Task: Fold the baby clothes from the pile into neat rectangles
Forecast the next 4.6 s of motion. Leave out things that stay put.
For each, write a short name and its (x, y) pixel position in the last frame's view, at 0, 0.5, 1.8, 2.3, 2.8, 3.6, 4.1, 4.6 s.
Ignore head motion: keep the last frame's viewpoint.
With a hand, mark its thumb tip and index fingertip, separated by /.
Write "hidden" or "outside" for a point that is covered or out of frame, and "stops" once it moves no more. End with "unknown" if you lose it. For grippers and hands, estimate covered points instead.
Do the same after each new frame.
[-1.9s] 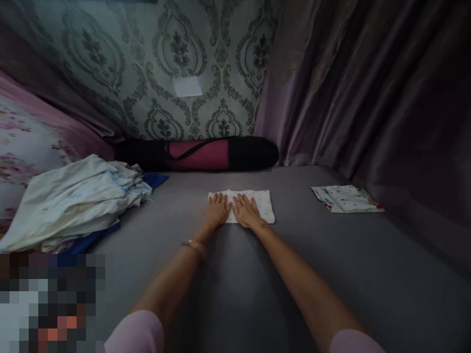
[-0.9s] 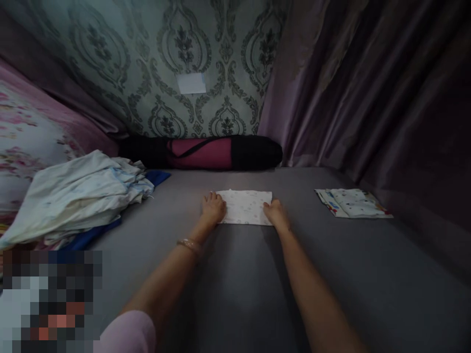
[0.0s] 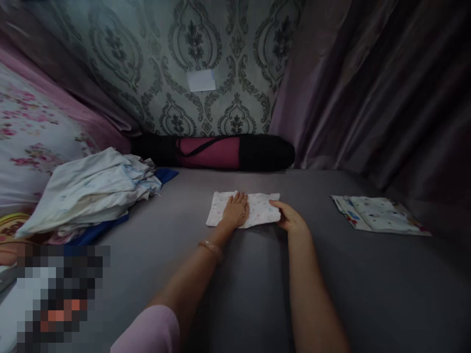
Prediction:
small white patterned baby cloth: (246, 210) (247, 208) (226, 207) (227, 208) (224, 207) (229, 208) stops
left hand: (248, 205)/(247, 196) (248, 206)/(247, 196) (210, 201)/(213, 214) (214, 208)/(213, 211) (213, 209)/(211, 205) (202, 206)/(205, 203) (217, 205)/(213, 207) unknown
right hand: (268, 203)/(265, 204) (258, 198)/(256, 194) (217, 201)/(215, 200) (247, 191)/(244, 187) (225, 201)/(234, 192) (208, 205)/(215, 193) (222, 220)/(226, 207) (265, 215)/(261, 209)

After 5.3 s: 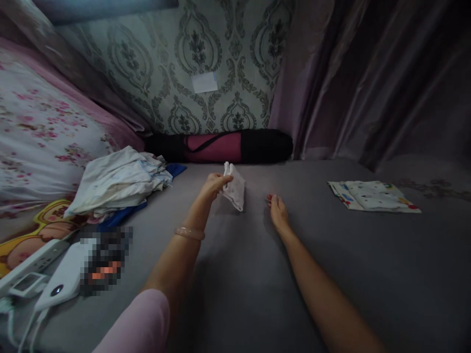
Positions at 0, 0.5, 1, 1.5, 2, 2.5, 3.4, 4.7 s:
small white patterned baby cloth: (234, 187) (239, 191) (245, 203) (238, 201) (244, 202) (245, 202) (242, 202) (240, 206)
left hand: (232, 178)/(228, 181) (241, 189)/(237, 187) (248, 181)/(248, 184) (264, 200)/(257, 191) (239, 188)/(232, 180) (245, 197)/(235, 188) (226, 199)/(222, 197) (239, 196)/(242, 193)
right hand: (275, 195)/(267, 195) (275, 194)/(266, 195) (275, 194)/(266, 197) (274, 194)/(266, 196) (274, 194)/(265, 197) (273, 195)/(264, 197) (261, 198)/(258, 202) (247, 201)/(249, 202)

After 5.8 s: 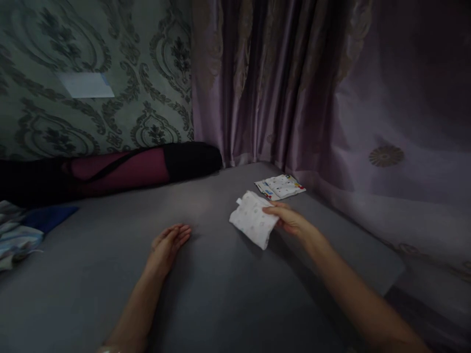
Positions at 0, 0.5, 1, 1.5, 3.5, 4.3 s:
small white patterned baby cloth: (255, 219) (300, 178) (277, 181) (280, 181) hidden hidden
white baby shirt with blue trim: (16, 238) (16, 238) (16, 238) (16, 238) (16, 238) outside
left hand: (181, 230)/(183, 226) (187, 234)/(188, 229) (187, 232)/(188, 228) (186, 232)/(188, 228) (187, 232)/(186, 225) outside
right hand: (262, 211)/(260, 206) (310, 176)/(309, 172) (291, 177)/(290, 174) (298, 185)/(298, 180) (214, 223)/(212, 219) (194, 245)/(193, 235)

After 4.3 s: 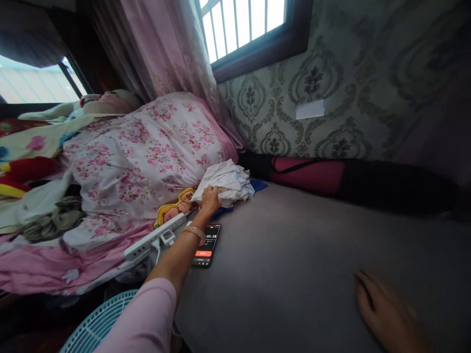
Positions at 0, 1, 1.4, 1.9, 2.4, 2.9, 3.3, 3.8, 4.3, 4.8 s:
white baby shirt with blue trim: (227, 180) (272, 206) (308, 255) (318, 254) (350, 262) (338, 318) (336, 322) (343, 324) (343, 318) (339, 314)
left hand: (220, 198)/(219, 190) (279, 175)/(275, 182) (364, 236)/(355, 234) (458, 339)/(421, 276) (344, 241)/(351, 238) (342, 248)/(337, 243) (344, 252)/(340, 253) (338, 248)/(336, 248) (344, 247)/(338, 244) (346, 243)/(338, 246)
right hand: (360, 289)/(355, 275) (364, 290)/(354, 275) (372, 277)/(372, 260) (403, 278)/(402, 272) outside/(459, 289) (464, 311)/(438, 294) (442, 306)/(417, 289) (442, 296)/(428, 295) (432, 286)/(420, 281) (430, 286)/(420, 282)

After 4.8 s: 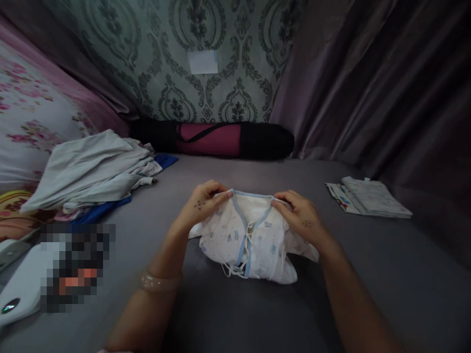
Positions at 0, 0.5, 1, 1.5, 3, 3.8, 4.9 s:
white baby shirt with blue trim: (249, 237) (250, 233) (260, 181) (252, 204) (255, 155) (259, 185) (260, 183)
left hand: (231, 193)/(229, 197) (226, 186)/(223, 192) (196, 128)/(199, 123) (212, 134)/(214, 141) (217, 126)/(219, 129) (230, 153)/(230, 155) (226, 136)/(229, 138)
right hand: (275, 202)/(272, 201) (283, 193)/(279, 195) (352, 128)/(332, 128) (298, 142)/(293, 147) (299, 127)/(292, 130) (295, 160)/(289, 161) (306, 131)/(297, 133)

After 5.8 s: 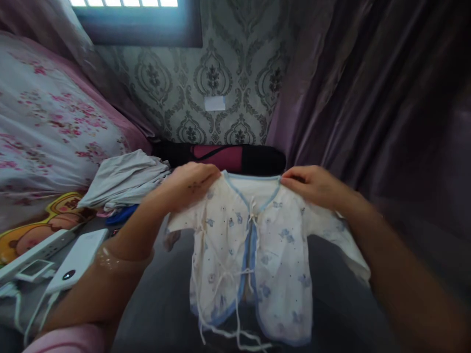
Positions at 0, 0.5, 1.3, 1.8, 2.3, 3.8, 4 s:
white baby shirt with blue trim: (252, 253) (249, 252) (247, 228) stops
left hand: (221, 176)/(218, 181) (231, 206)/(229, 209) (232, 192)/(229, 195) (232, 192)/(230, 191) (264, 205)/(265, 200) (267, 209)/(266, 201) (269, 210)/(267, 201)
right hand: (281, 180)/(279, 185) (264, 210)/(264, 212) (261, 197)/(262, 199) (261, 195)/(263, 199) (270, 189)/(268, 202) (308, 208)/(304, 207) (307, 205)/(304, 206)

